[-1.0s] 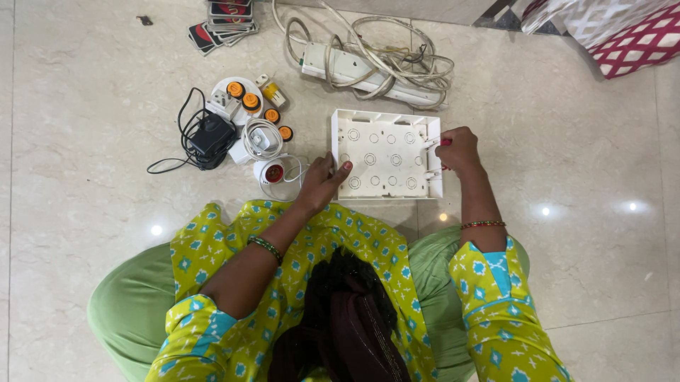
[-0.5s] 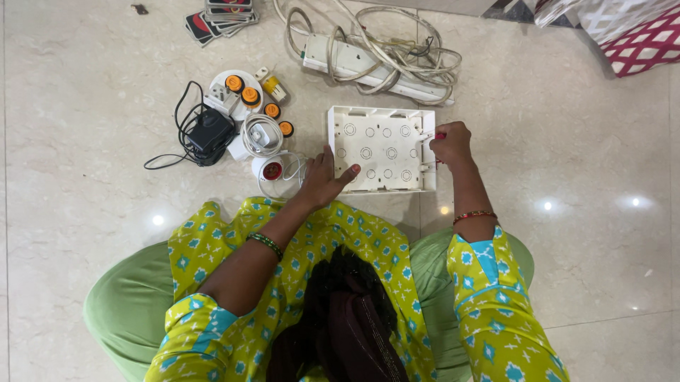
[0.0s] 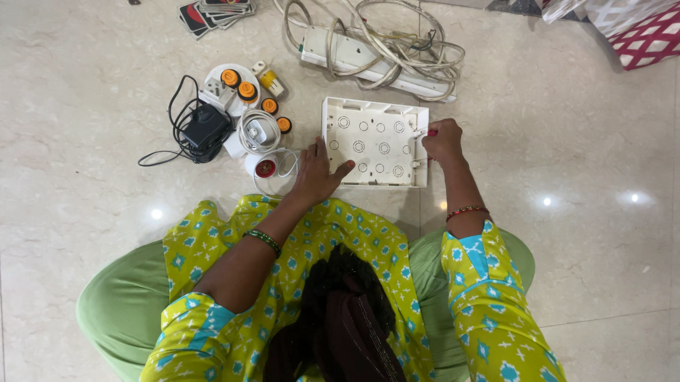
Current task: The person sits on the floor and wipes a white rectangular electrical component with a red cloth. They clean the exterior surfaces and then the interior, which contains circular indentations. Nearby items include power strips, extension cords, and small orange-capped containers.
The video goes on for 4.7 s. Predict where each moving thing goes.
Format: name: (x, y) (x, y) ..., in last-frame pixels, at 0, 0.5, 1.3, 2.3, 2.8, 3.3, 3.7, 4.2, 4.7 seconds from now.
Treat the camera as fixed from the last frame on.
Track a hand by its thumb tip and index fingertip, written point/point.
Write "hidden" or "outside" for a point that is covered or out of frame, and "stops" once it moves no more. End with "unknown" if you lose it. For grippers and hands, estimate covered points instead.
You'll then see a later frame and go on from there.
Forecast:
red cloth: (432, 133) (428, 120) (349, 134) (312, 127) (337, 110) (304, 125) (337, 118) (301, 134) (332, 151)
small orange-capped container: (284, 124) (284, 124) hidden hidden (318, 129) (308, 134) (316, 133) (321, 143) (328, 153)
left hand: (354, 165)/(317, 138) (349, 159)/(309, 132) (282, 126)/(286, 119) (313, 140)/(310, 128) (315, 138)/(313, 118) (299, 138)/(312, 131) (305, 138)/(314, 129) (309, 145)/(308, 137) (313, 157)/(322, 137)
right hand: (426, 140)/(426, 130) (422, 126)/(420, 122) (353, 141)/(343, 121) (328, 128)/(320, 112) (350, 106)/(333, 94) (315, 132)/(299, 112) (348, 131)/(338, 110) (311, 144)/(302, 126) (332, 126)/(318, 141)

